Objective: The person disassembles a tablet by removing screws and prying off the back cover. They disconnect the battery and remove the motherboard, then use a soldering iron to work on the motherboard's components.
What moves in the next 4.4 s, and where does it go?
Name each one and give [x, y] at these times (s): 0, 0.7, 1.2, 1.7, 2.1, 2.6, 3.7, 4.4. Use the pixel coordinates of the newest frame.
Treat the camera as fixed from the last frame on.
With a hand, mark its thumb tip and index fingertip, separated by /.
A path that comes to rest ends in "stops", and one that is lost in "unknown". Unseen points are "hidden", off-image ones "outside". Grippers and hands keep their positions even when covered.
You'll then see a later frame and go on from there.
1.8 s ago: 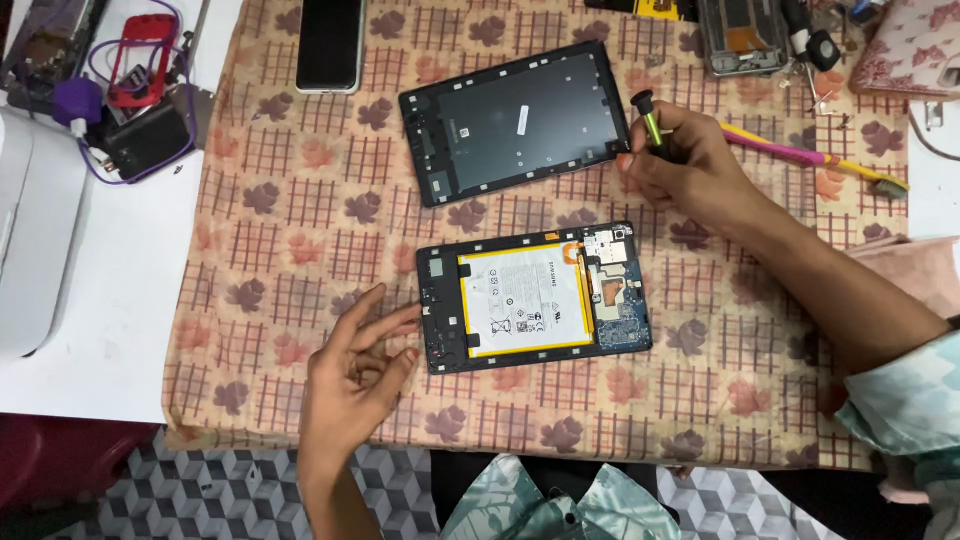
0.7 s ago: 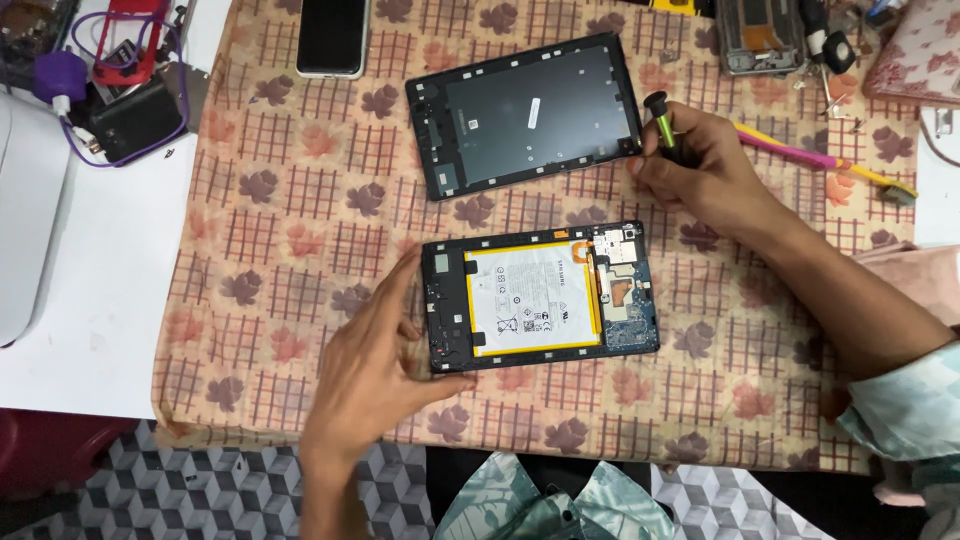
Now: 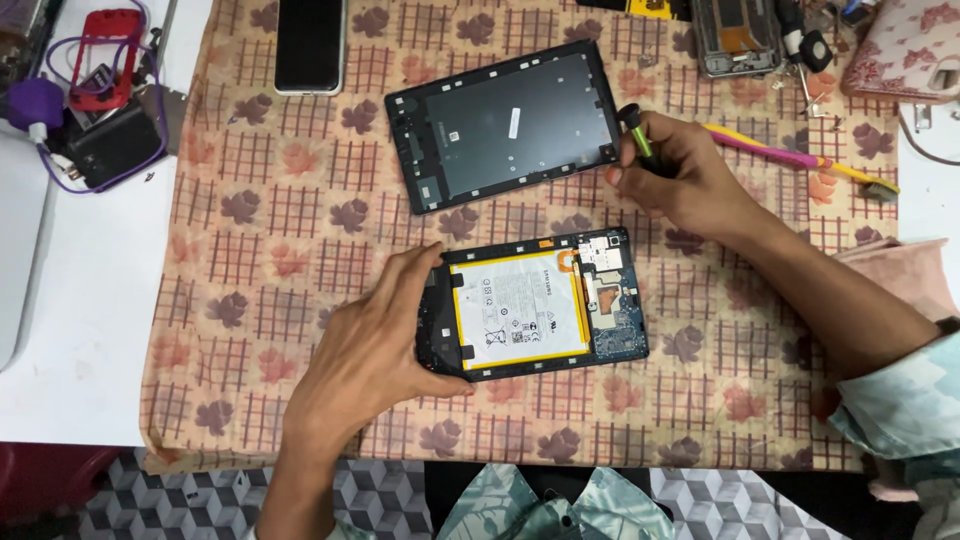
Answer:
opened tablet with exposed battery: [531, 303] [537, 300] [533, 304] [505, 316] [437, 308] [512, 304] [517, 280] [518, 275]
green and black screwdriver: [642, 144] [639, 142] [646, 132] [651, 136] [652, 130] [650, 122] [647, 124] [650, 113]
left hand: [465, 401]/[427, 240] [484, 392]/[442, 243] [566, 375]/[563, 227] [529, 299]/[504, 240] [398, 326]/[377, 303] [475, 383]/[498, 349] [559, 379]/[531, 244] [578, 344]/[567, 195]
right hand: [613, 173]/[627, 175] [610, 177]/[624, 171] [617, 173]/[628, 160] [624, 171]/[632, 162] [622, 164]/[635, 152] [624, 154]/[633, 142] [662, 177]/[643, 108] [641, 141]/[616, 143]

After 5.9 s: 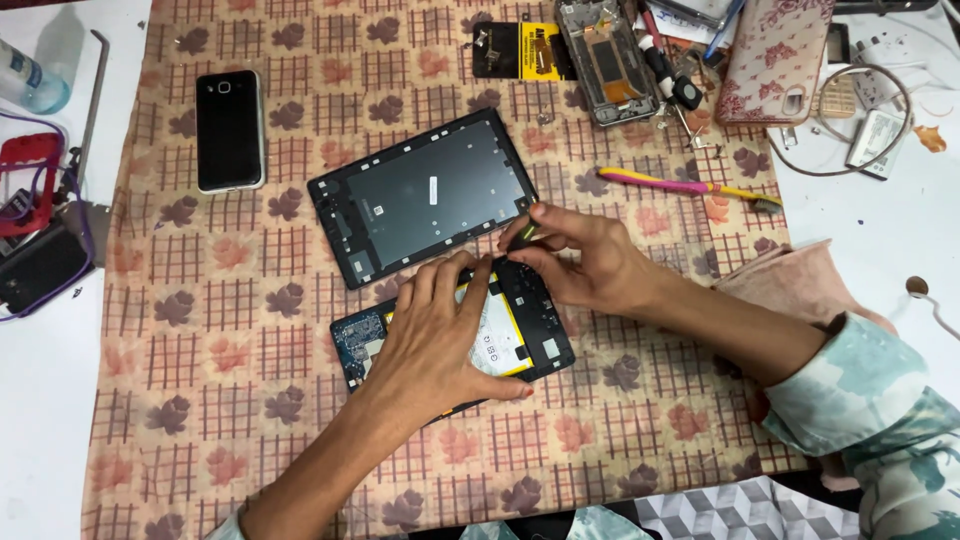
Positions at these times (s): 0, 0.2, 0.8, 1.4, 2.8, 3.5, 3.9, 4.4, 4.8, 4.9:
left hand: [519, 400]/[478, 262] [520, 403]/[478, 263] [521, 394]/[480, 262] [520, 396]/[479, 270] [528, 388]/[479, 263] [519, 346]/[500, 286] [518, 344]/[499, 284] [512, 332]/[496, 285] [500, 297]/[483, 262] [500, 294]/[489, 265]
right hand: [518, 258]/[533, 207] [526, 250]/[545, 199] [507, 266]/[523, 208] [498, 257]/[510, 194] [503, 258]/[503, 199] [513, 259]/[510, 207] [518, 253]/[512, 185] [502, 274]/[501, 201] [514, 261]/[510, 191] [519, 257]/[523, 183]

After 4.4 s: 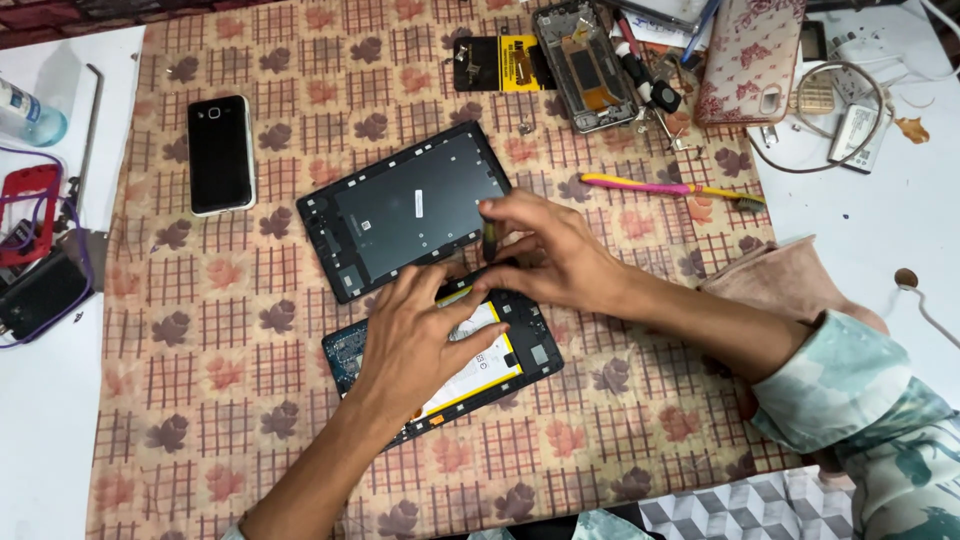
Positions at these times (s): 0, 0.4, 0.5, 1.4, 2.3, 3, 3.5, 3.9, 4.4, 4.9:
green and black screwdriver: [489, 237] [495, 231] [502, 229] [551, 181] [538, 180] [528, 187] [531, 184] [537, 202] [539, 214] [539, 216]
left hand: [500, 338]/[483, 292] [487, 304]/[470, 270] [487, 301]/[476, 272] [460, 267]/[437, 263] [371, 211]/[379, 198] [307, 216]/[356, 187] [308, 224]/[349, 181] [390, 224]/[403, 210] [497, 311]/[469, 275] [496, 308]/[470, 274]
right hand: [488, 281]/[481, 209] [499, 267]/[489, 199] [503, 263]/[501, 191] [547, 217]/[565, 123] [520, 212]/[554, 131] [512, 225]/[541, 144] [515, 223]/[544, 140] [515, 231]/[546, 156] [526, 245]/[544, 175] [527, 244]/[546, 174]

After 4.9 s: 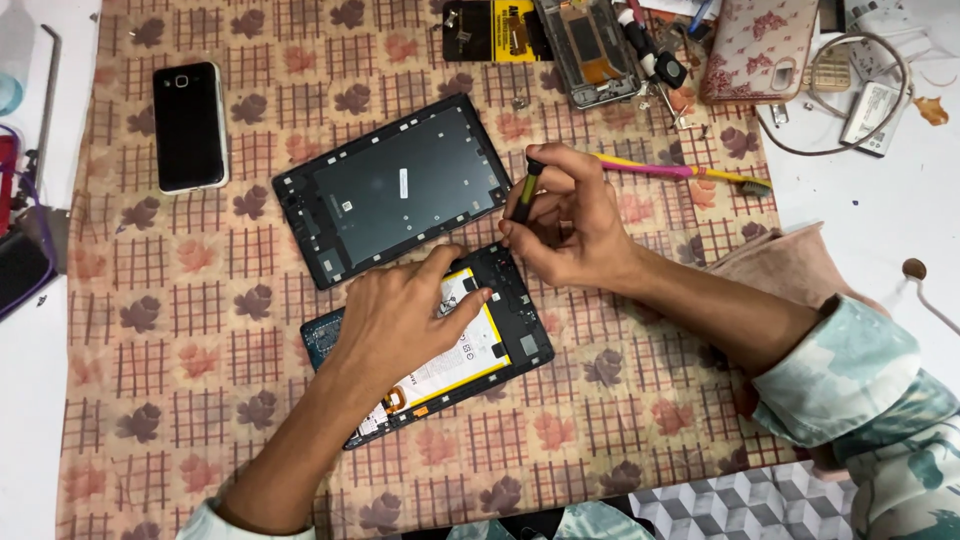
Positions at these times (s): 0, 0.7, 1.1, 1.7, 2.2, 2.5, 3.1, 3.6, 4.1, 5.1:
green and black screwdriver: [526, 195] [522, 204] [512, 212] [500, 206] [495, 217] [491, 218] [487, 209] [503, 197] [501, 202] [494, 210]
left hand: [482, 292]/[455, 256] [481, 291]/[454, 256] [482, 290]/[457, 254] [485, 289]/[461, 251] [484, 291]/[459, 253] [478, 290]/[479, 266] [470, 284]/[481, 263] [469, 283]/[481, 262] [469, 283]/[482, 264] [495, 281]/[473, 243]
right hand: [515, 225]/[534, 148] [508, 231]/[527, 171] [500, 253]/[502, 178] [487, 254]/[485, 172] [491, 255]/[472, 190] [493, 261]/[478, 188] [495, 248]/[471, 169] [502, 231]/[495, 149] [501, 234]/[495, 163] [504, 244]/[479, 174]

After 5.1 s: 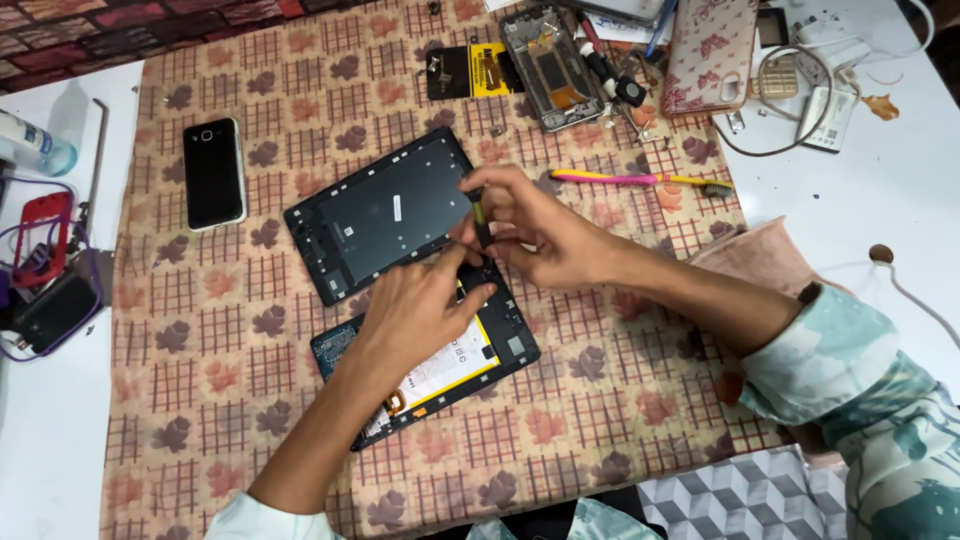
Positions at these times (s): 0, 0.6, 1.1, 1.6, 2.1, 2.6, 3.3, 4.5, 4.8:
green and black screwdriver: [480, 220] [493, 202] [526, 163] [526, 165] [516, 174] [504, 187] [506, 186] [506, 190] [500, 197]
left hand: [488, 289]/[466, 256] [487, 282]/[476, 260] [494, 271]/[484, 272] [467, 279]/[473, 271] [480, 260]/[480, 254] [473, 266]/[477, 256] [474, 267]/[477, 258] stops
right hand: [493, 252]/[462, 188] [509, 243]/[482, 159] [523, 203]/[532, 108] [530, 206]/[530, 113] [507, 209]/[522, 121] [496, 226]/[505, 136] [495, 224]/[505, 135] [497, 230]/[508, 143] [493, 234]/[499, 151]

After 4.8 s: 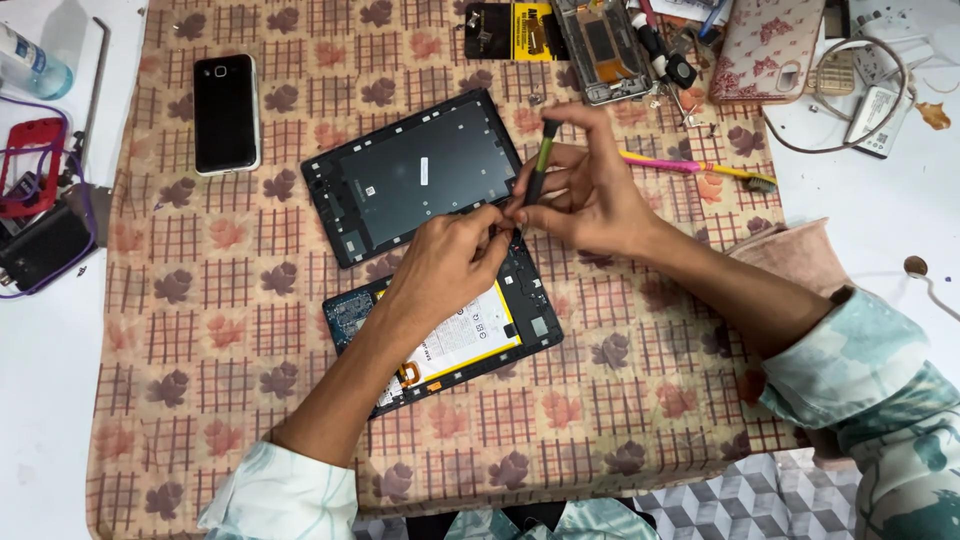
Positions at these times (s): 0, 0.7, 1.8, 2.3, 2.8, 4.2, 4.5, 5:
green and black screwdriver: [540, 165] [527, 190] [570, 137] [571, 141] [550, 169] [583, 276] [567, 296] [558, 350]
left hand: [498, 238]/[500, 232] [501, 242]/[503, 238] [438, 176]/[424, 183] [393, 183]/[388, 177] [485, 304]/[490, 255] [490, 300]/[491, 262] stops
right hand: [527, 205]/[546, 115] [541, 224]/[523, 150] [575, 185]/[581, 84] [567, 179]/[583, 79] [534, 206]/[562, 121] [571, 303]/[590, 243] [557, 334]/[575, 247] [570, 368]/[539, 326]

